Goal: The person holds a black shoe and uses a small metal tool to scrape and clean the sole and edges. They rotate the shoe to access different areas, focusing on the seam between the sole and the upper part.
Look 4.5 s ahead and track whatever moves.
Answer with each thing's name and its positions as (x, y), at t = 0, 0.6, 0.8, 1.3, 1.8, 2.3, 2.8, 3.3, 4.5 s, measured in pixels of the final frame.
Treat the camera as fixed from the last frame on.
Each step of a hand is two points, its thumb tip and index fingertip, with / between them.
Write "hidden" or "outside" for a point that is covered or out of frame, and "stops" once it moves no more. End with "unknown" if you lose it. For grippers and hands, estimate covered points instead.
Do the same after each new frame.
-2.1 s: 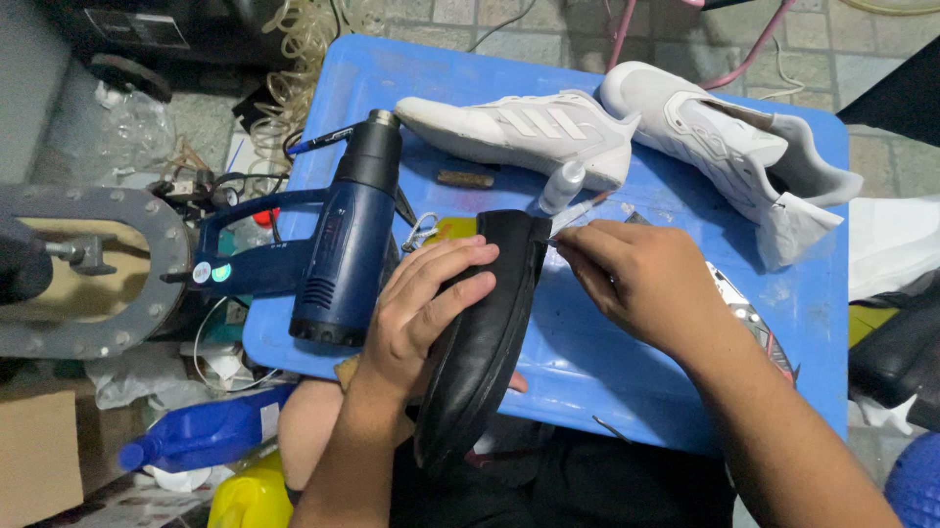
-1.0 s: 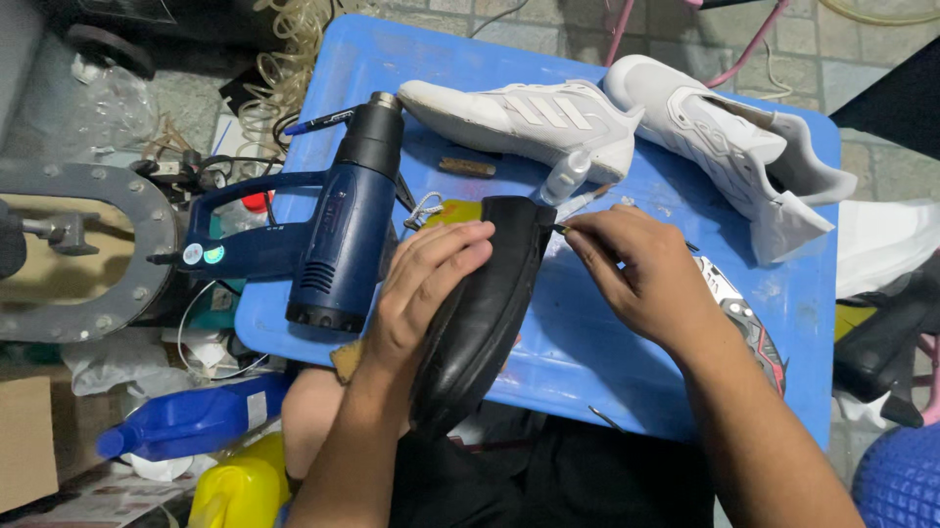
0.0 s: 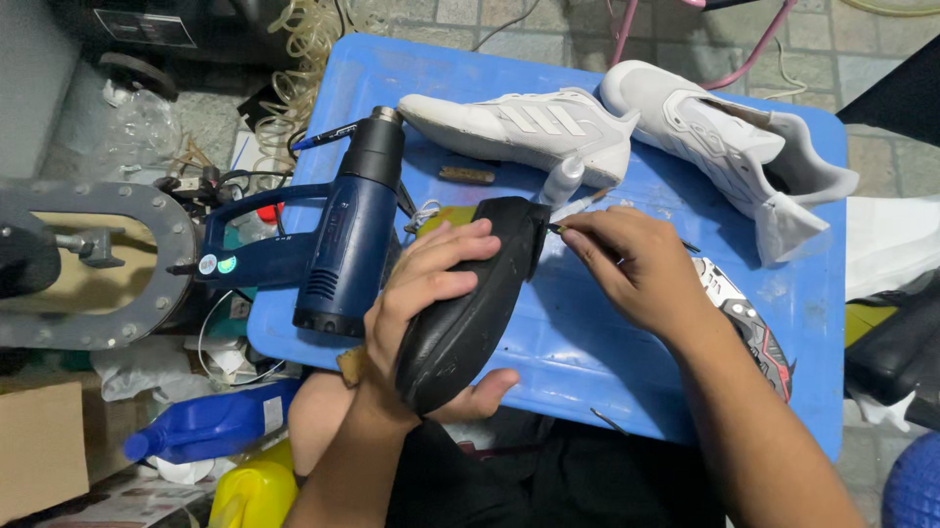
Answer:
left hand: (528, 377)/(461, 274) (520, 420)/(490, 257) (521, 414)/(493, 259) (521, 416)/(497, 262) (515, 414)/(495, 267) stops

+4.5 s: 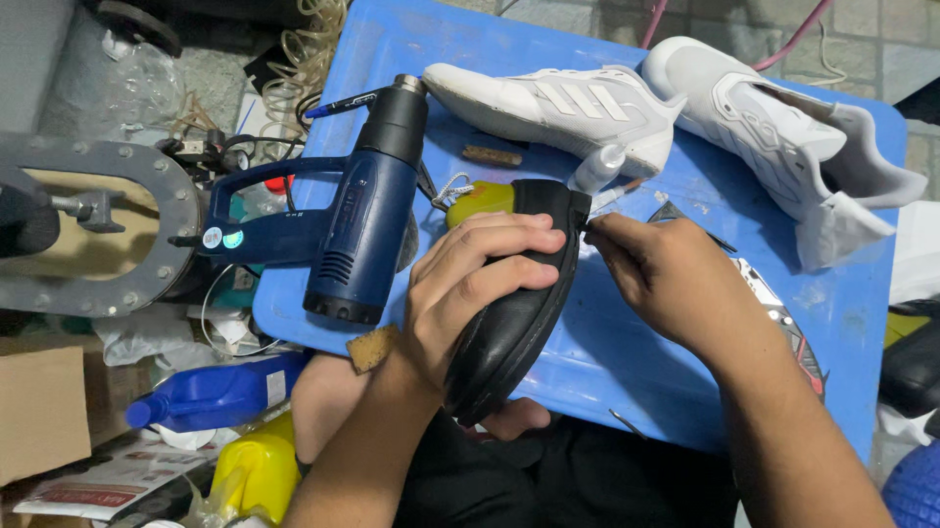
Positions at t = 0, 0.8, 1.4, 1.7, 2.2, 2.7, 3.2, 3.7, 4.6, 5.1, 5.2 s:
right hand: (600, 249)/(589, 232) (595, 256)/(586, 236) (591, 240)/(596, 232) (593, 245)/(592, 237) (589, 249)/(584, 237) (590, 252)/(582, 240) (590, 255)/(584, 246) (587, 255)/(579, 241) (585, 260)/(579, 246) stops

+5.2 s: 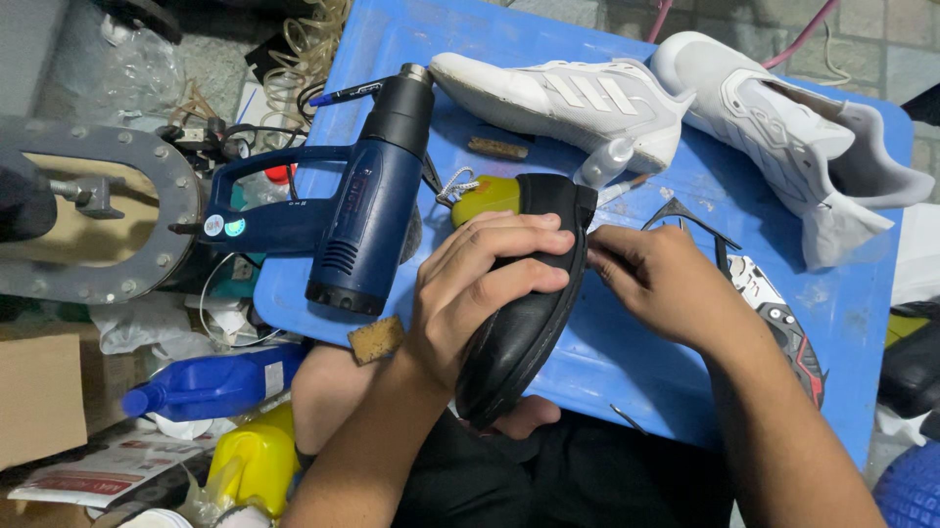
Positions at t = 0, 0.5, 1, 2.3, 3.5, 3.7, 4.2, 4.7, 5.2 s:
black leather loafer: (521, 301) (520, 300) (522, 301) (523, 301) (521, 298) (522, 298) (519, 297) (514, 297) (485, 299)
small yellow craft knife: (590, 246) (590, 249) (590, 254) (590, 262) (589, 266) (588, 266) (586, 266) (575, 266) (732, 275)
thin black rubber strip: hidden hidden hidden hidden (588, 220) (586, 221) (589, 221) (590, 237) (558, 269)
left hand: (569, 418)/(555, 273) (570, 415)/(557, 275) (568, 415)/(558, 275) (574, 413)/(554, 272) (575, 407)/(552, 261) (574, 410)/(554, 263) (572, 405)/(552, 259) (555, 393)/(520, 245) (321, 347)/(376, 263)
right hand: (591, 264)/(585, 250) (591, 268)/(587, 259) (590, 274)/(579, 260) (587, 278)/(581, 271) (588, 284)/(579, 270) (583, 283)/(573, 269) (585, 287)/(573, 270) (579, 282)/(577, 276) (649, 297)/(698, 241)

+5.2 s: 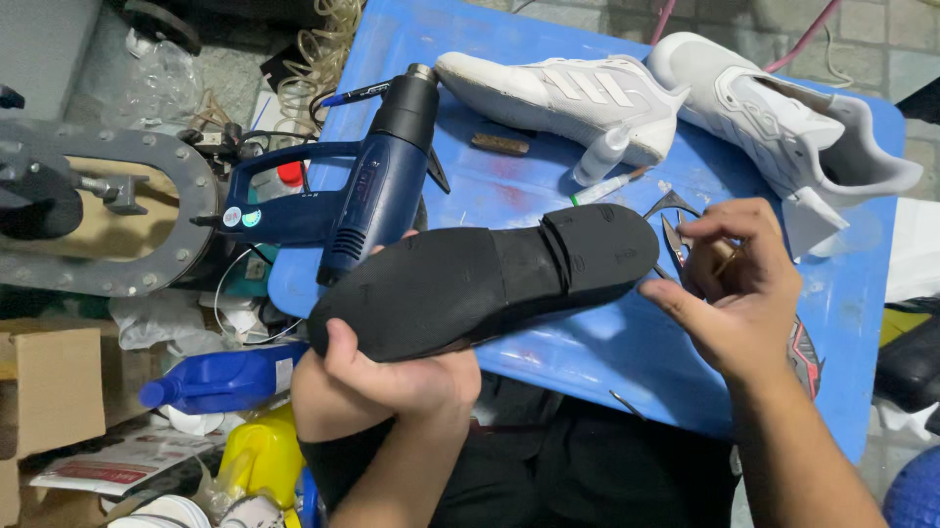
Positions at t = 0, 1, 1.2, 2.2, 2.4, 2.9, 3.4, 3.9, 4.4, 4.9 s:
black leather loafer: (485, 282) (565, 297) (583, 292) (583, 291) (583, 291) (579, 294) (576, 297) (581, 300) (560, 323) (530, 309)
small yellow craft knife: (723, 257) (712, 256) (711, 253) (703, 254) (702, 255) (700, 258) (699, 260) (710, 257) (726, 312) (631, 419)
thin black rubber strip: (555, 252) (610, 263) hidden hidden hidden hidden hidden hidden (608, 225) (608, 225)
left hand: (328, 322)/(381, 247) (550, 338)/(549, 311) (605, 284)/(614, 242) (610, 298)/(607, 279) (607, 300)/(601, 284) (610, 319)/(610, 299) (602, 321)/(599, 304) (581, 264)/(552, 263) (589, 391)/(547, 381) (548, 304)/(477, 272)
right hand: (643, 279)/(690, 225) (682, 271)/(652, 233) (680, 270)/(654, 232) (676, 265)/(647, 238) (674, 262)/(648, 237) (674, 262)/(648, 239) (672, 265)/(647, 247) (680, 261)/(653, 242) (691, 314)/(669, 288) (569, 436)/(582, 402)

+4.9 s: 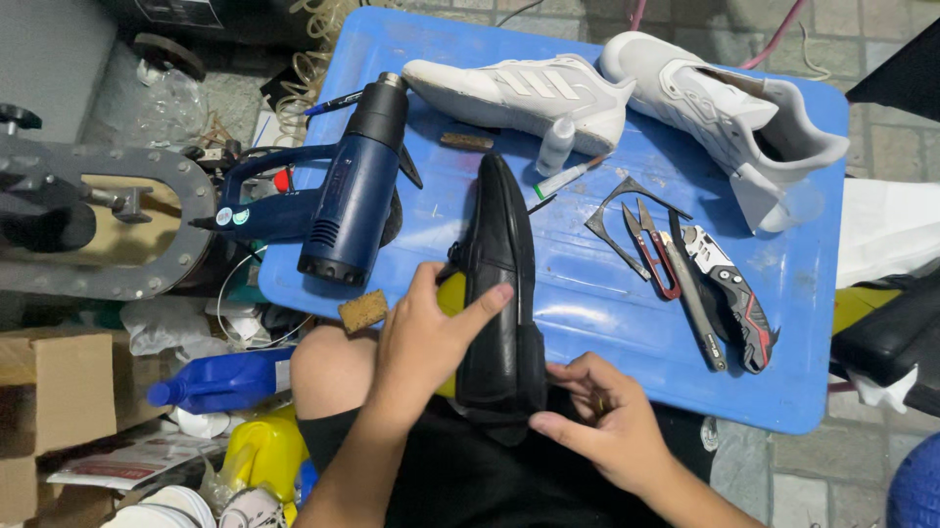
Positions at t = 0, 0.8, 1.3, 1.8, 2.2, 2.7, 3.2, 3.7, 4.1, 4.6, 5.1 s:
black leather loafer: (496, 301) (489, 272) (496, 178) (488, 203) (502, 219) (507, 225) (514, 231) (523, 236) (524, 239) (518, 240) (514, 243)
small yellow craft knife: (599, 403) (573, 332) (556, 303) (537, 270) hidden hidden hidden hidden hidden hidden hidden
left hand: (506, 292)/(447, 269) (498, 317)/(463, 248) (493, 265)/(435, 174) (490, 281)/(418, 195) (491, 291)/(425, 197) (491, 288)/(426, 196) (493, 291)/(433, 198) stops
right hand: (540, 423)/(553, 390) (530, 392)/(544, 336) (559, 284)/(543, 248) (542, 286)/(549, 268) (543, 288)/(548, 274) (558, 295)/(551, 268) (570, 302)/(562, 278) (570, 308)/(565, 289) (581, 316)/(575, 289) (585, 304)/(583, 287) (573, 321)/(571, 296)

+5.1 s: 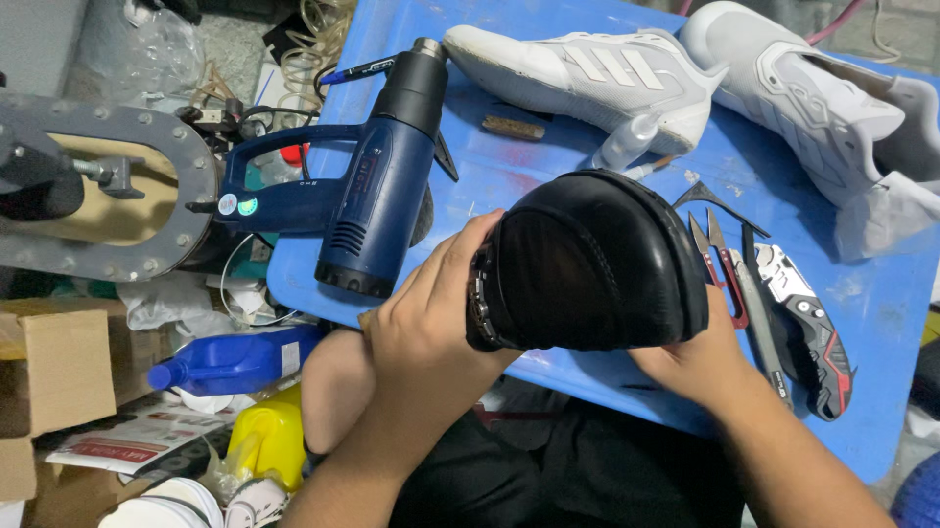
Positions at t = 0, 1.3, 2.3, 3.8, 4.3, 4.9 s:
black leather loafer: (585, 263) (512, 243) (549, 292) (567, 346) (521, 290) (530, 293)
left hand: (551, 307)/(493, 211) (543, 311)/(528, 247) (468, 258)/(537, 254) (558, 367)/(571, 293) (522, 279)/(528, 263) (544, 281)/(501, 234)
right hand: (619, 330)/(621, 305) (599, 396)/(624, 286) (692, 396)/(640, 316) (616, 387)/(648, 209) (632, 358)/(627, 326) (643, 409)/(637, 382)

